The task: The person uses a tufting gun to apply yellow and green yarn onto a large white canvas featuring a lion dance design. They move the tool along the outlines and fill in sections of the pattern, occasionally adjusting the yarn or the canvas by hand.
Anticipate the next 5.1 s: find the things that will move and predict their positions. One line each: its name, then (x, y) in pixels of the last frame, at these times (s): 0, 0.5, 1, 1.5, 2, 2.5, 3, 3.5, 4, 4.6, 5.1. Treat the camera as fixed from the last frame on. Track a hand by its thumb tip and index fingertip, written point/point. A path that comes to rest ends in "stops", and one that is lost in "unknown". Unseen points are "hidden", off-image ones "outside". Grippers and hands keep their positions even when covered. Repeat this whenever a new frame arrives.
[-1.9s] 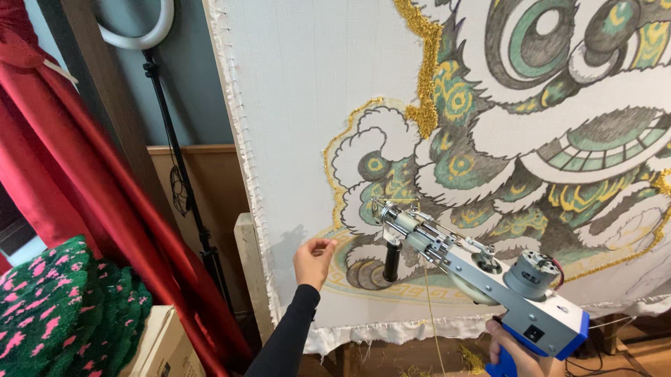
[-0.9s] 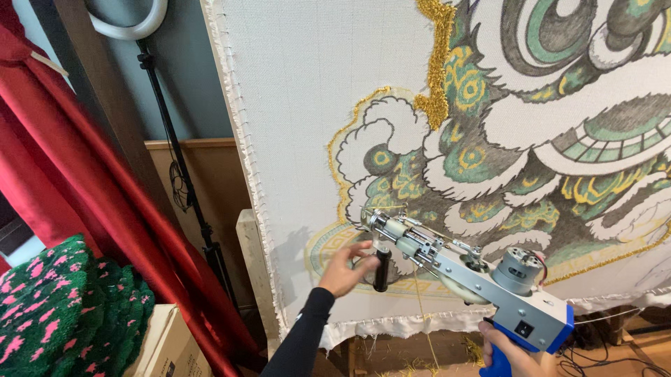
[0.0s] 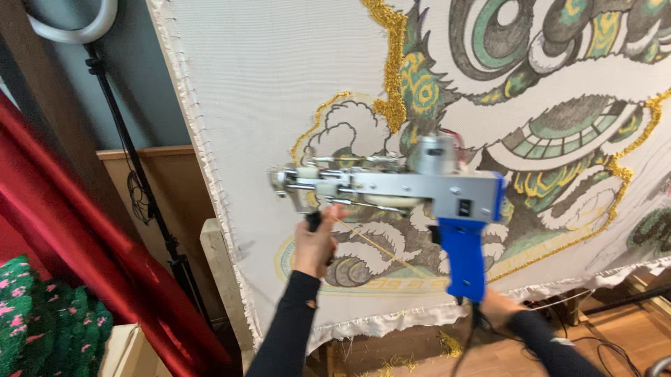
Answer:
blue and silver tufting gun: (411, 188) (363, 184) (343, 208) (352, 157) (399, 200) (415, 207) (421, 210) (417, 224) (405, 262) (399, 261) (385, 255)
yellow yarn strand: (388, 254) (368, 244) (421, 93) (275, 260) (304, 325) (318, 316) (316, 315) (312, 317) (315, 322) (310, 322) (313, 311)
left hand: (334, 210)/(341, 213) (301, 213)/(308, 212) (276, 225)/(282, 226) (278, 196)/(287, 195) (329, 222)/(330, 218) (349, 230)/(351, 231) (352, 235)/(356, 236) (357, 235)/(355, 242) (351, 259)/(346, 266) (348, 258)/(344, 266) (338, 251)/(332, 266)
right hand: (465, 302)/(452, 292) (590, 147)/(577, 164) (447, 23)/(430, 36) (416, 200)/(387, 192) (425, 227)/(415, 241) (440, 238)/(431, 249) (445, 240)/(434, 252) (438, 254)/(432, 263) (417, 291)/(415, 298) (407, 291)/(409, 298) (388, 285)/(393, 288)

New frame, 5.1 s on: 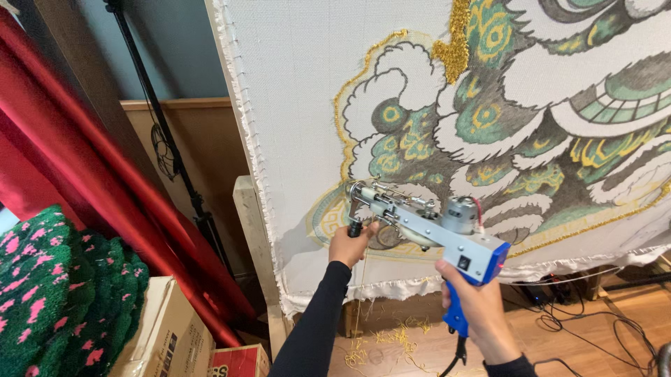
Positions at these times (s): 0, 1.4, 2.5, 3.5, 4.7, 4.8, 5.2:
blue and silver tufting gun: (432, 232) (392, 228) (407, 227) (472, 245) (444, 247) (436, 242) (404, 232)
yellow yarn strand: (361, 293) (356, 272) (367, 270) (380, 281) (371, 293) (371, 290) (359, 285)
left hand: (376, 225)/(366, 240) (340, 210)/(333, 214) (364, 208)/(356, 207) (402, 224)/(399, 223) (387, 241)/(387, 244) (386, 236)/(385, 238) (365, 217)/(364, 218)
right hand: (441, 266)/(444, 270) (390, 264)/(402, 247) (411, 267)/(416, 264) (485, 291)/(467, 280) (455, 286)/(444, 284) (449, 281)/(440, 280) (414, 269)/(424, 259)

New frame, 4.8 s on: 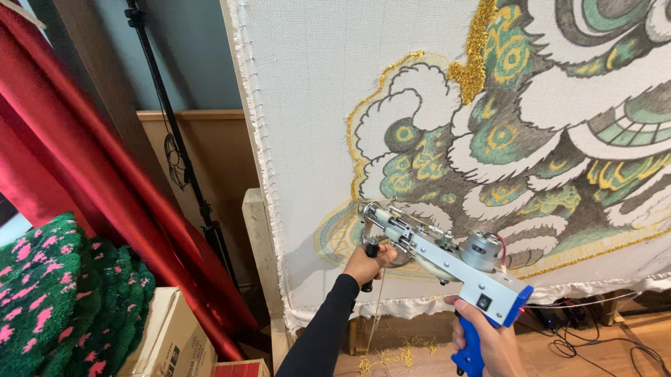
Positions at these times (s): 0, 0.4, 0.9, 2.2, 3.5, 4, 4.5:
blue and silver tufting gun: (446, 262) (412, 250) (408, 250) (414, 240) (494, 187) (377, 174) (345, 227)
yellow yarn strand: (377, 308) (365, 302) (365, 304) (360, 275) (413, 262) (354, 240) (421, 45)
left hand: (394, 252)/(392, 254) (373, 232)/(372, 233) (368, 225)/(364, 235) (367, 211)/(365, 215) (387, 197)/(388, 198) (293, 200)/(296, 192) (261, 243)/(263, 240)
right hand: (459, 304)/(450, 301) (422, 290)/(434, 279) (415, 286)/(427, 265) (415, 276)/(422, 284) (445, 332)/(451, 337) (628, 192)/(606, 203) unknown

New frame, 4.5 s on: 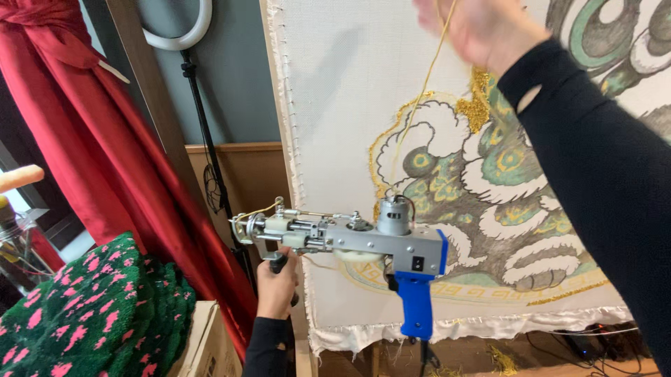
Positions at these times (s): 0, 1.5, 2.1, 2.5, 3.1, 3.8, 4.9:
blue and silver tufting gun: (365, 241) (484, 243) (485, 271) (469, 269) (459, 264) (419, 260) (425, 257)
yellow yarn strand: (425, 89) (379, 340) (402, 334) (397, 332) (391, 320) (380, 306) (381, 295)
left hand: (293, 254)/(295, 253) (400, 250)/(396, 253) (425, 264)/(415, 273) (415, 265)/(406, 273) (408, 260)/(399, 269) (377, 246)/(365, 252) (370, 237)/(358, 242)

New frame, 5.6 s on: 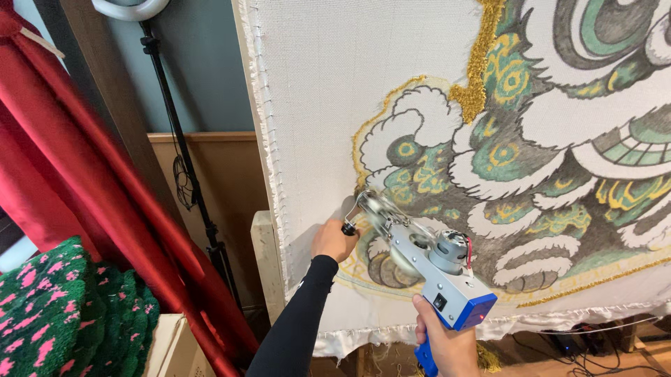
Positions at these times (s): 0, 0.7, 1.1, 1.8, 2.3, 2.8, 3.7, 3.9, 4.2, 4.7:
blue and silver tufting gun: (424, 262) (426, 258) (418, 254) (431, 248) (441, 246) (433, 238) (487, 255) (507, 270) (495, 284) (469, 294)
yellow yarn strand: (369, 302) (367, 299) (372, 299) (386, 305) (395, 299) (383, 297) (408, 295) (396, 317) (416, 326) (385, 340)
left hand: (361, 231)/(346, 236) (358, 227)/(346, 230) (364, 223)/(349, 230) (362, 220)/(349, 223) (360, 217)/(349, 219) (367, 209)/(354, 214) (417, 233)/(415, 232) (425, 239)/(426, 243) (419, 255)/(418, 257) (405, 281)/(407, 285)
right hand: (416, 299)/(423, 305) (415, 295)/(420, 298) (417, 294)/(427, 293) (426, 290)/(430, 294) (431, 284)/(428, 295) (428, 283)/(433, 288) (503, 307)/(485, 297) (524, 322)/(498, 308) (512, 335)/(490, 322) (486, 344)/(473, 337)

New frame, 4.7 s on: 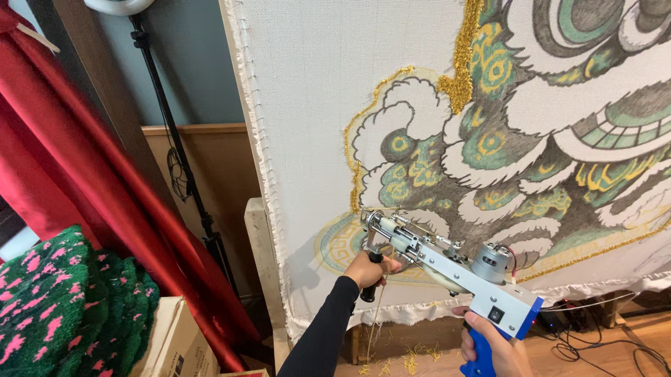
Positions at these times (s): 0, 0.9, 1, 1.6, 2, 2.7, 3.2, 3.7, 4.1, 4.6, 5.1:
blue and silver tufting gun: (455, 272) (419, 249) (411, 248) (405, 246) (411, 248) (415, 242) (420, 236) (417, 230) (428, 223) (424, 221) (431, 216)
yellow yarn strand: (376, 319) (379, 301) (374, 300) (369, 289) (371, 287) (364, 283) (365, 281) (366, 277) (389, 281) (381, 276) (370, 274)
left hand: (395, 263)/(397, 267) (377, 236)/(371, 245) (373, 232)/(366, 246) (366, 225)/(352, 239) (365, 224)/(353, 238) (364, 217)/(349, 229) (367, 211)/(351, 221) (368, 206)/(355, 220) (368, 203)/(353, 213) (368, 198)/(353, 209) (374, 197)/(364, 207)
right hand: (470, 316)/(458, 312) (428, 288)/(436, 284) (422, 283)/(433, 270) (412, 280)/(423, 270) (411, 281)/(419, 286) (412, 272)/(418, 282) (417, 269)/(422, 276) (420, 267)/(427, 272) (427, 261)/(430, 265) (422, 257)/(426, 266) (430, 256)/(434, 261)

